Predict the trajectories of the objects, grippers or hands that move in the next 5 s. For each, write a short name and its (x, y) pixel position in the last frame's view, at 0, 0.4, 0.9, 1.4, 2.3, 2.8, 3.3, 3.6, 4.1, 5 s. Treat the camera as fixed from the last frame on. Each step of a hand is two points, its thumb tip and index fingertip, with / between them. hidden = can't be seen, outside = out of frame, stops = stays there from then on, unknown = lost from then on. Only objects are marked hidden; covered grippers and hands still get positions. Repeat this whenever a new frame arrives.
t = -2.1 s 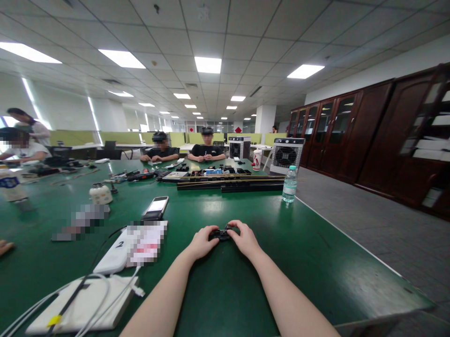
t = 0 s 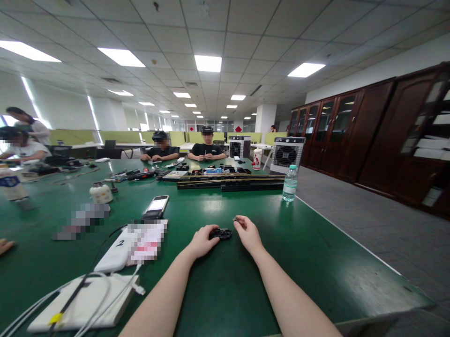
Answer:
small metallic insert: (234, 220) (235, 220) (234, 220) (231, 222) (223, 235) stops
right hand: (235, 222)/(234, 218) (235, 221)/(235, 218) (235, 222)/(235, 219) (232, 225)/(231, 220) (226, 240)/(221, 235) (230, 238)/(227, 228) (230, 238)/(226, 229) (230, 237)/(226, 229) (230, 236)/(226, 228) (225, 241)/(222, 234)

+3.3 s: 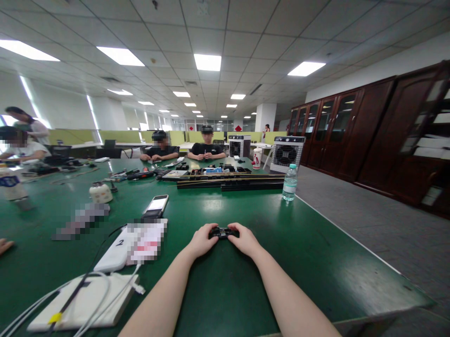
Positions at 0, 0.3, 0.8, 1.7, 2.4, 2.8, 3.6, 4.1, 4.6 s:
small metallic insert: (223, 232) (223, 232) (223, 232) (224, 234) (224, 232) (228, 225) (235, 219) (238, 217) (238, 217)
right hand: (230, 237)/(226, 228) (230, 236)/(226, 228) (230, 235)/(226, 227) (225, 240)/(222, 234) (226, 235)/(223, 231) (230, 228)/(227, 223) (235, 222)/(235, 219) (237, 218)/(238, 216) (238, 219)/(237, 216)

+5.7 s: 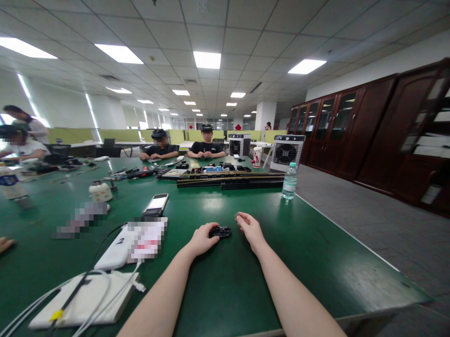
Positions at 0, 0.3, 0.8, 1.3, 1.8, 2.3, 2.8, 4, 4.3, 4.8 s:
small metallic insert: (238, 215) (233, 218) (222, 230) (223, 233) (223, 234) (222, 231) stops
right hand: (236, 216)/(236, 214) (232, 220)/(232, 216) (225, 232)/(221, 228) (224, 236)/(219, 232) (224, 238)/(220, 232) (230, 236)/(225, 227) stops

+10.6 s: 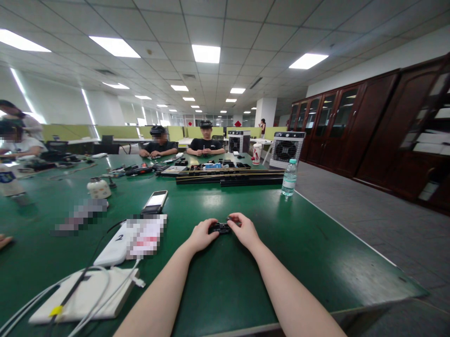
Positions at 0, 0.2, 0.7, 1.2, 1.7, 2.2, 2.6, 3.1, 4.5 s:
small metallic insert: (229, 218) (229, 218) (229, 218) (229, 218) (230, 218) (230, 218) (230, 217) (226, 219) (222, 227)
right hand: (229, 221)/(228, 218) (229, 221)/(228, 218) (229, 221)/(228, 218) (229, 222)/(228, 219) (230, 222)/(230, 219) (231, 221)/(230, 219) (230, 221)/(230, 218) (227, 223)/(225, 218) (224, 233)/(220, 229)

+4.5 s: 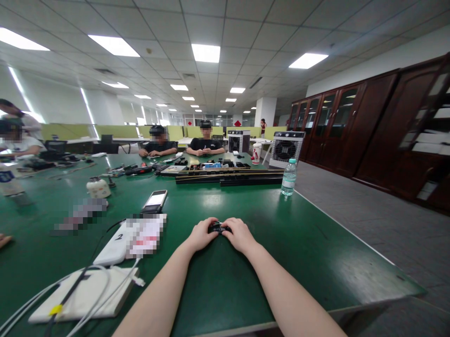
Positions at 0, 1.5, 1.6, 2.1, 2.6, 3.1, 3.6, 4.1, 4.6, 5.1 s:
small metallic insert: (221, 227) (222, 228) (222, 227) (222, 228) (223, 227) (222, 228) (223, 227) (230, 218) (237, 214) (238, 213)
right hand: (223, 232)/(220, 228) (228, 233)/(223, 224) (228, 232)/(223, 224) (227, 234)/(223, 224) (227, 233)/(223, 224) (224, 234)/(221, 227) (225, 231)/(221, 227) (231, 222)/(230, 217) (237, 217)/(237, 215) (237, 215)/(239, 213)

